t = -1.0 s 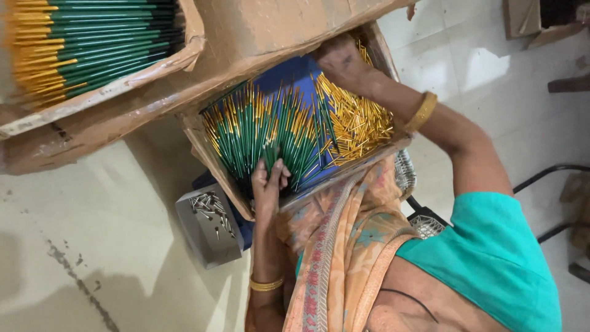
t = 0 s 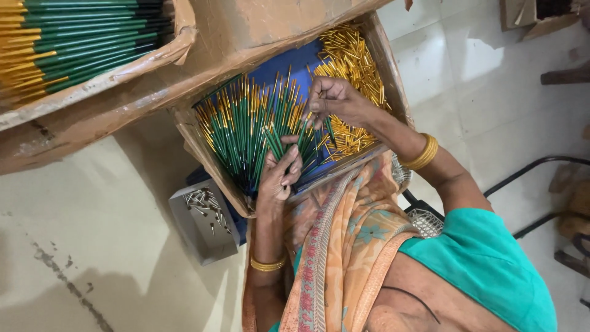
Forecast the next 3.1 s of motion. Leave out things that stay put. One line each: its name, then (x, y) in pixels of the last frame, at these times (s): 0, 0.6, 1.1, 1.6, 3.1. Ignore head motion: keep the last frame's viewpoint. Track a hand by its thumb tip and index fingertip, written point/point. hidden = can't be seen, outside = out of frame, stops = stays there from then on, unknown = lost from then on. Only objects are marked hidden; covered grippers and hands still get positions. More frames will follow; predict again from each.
bunch of green brush handles: (275, 144) (265, 162) (276, 127) (282, 132) (267, 159)
gold brush ferrule: hidden hidden (310, 66) (309, 110) hidden
left hand: (295, 149)/(298, 139) (273, 159)/(275, 150) (290, 137)/(293, 122) (300, 133)/(301, 125) (275, 158)/(275, 148)
right hand: (312, 105)/(312, 106) (322, 48)/(312, 36) (316, 63)/(310, 59) (309, 97)/(312, 98) (310, 63)/(315, 64)

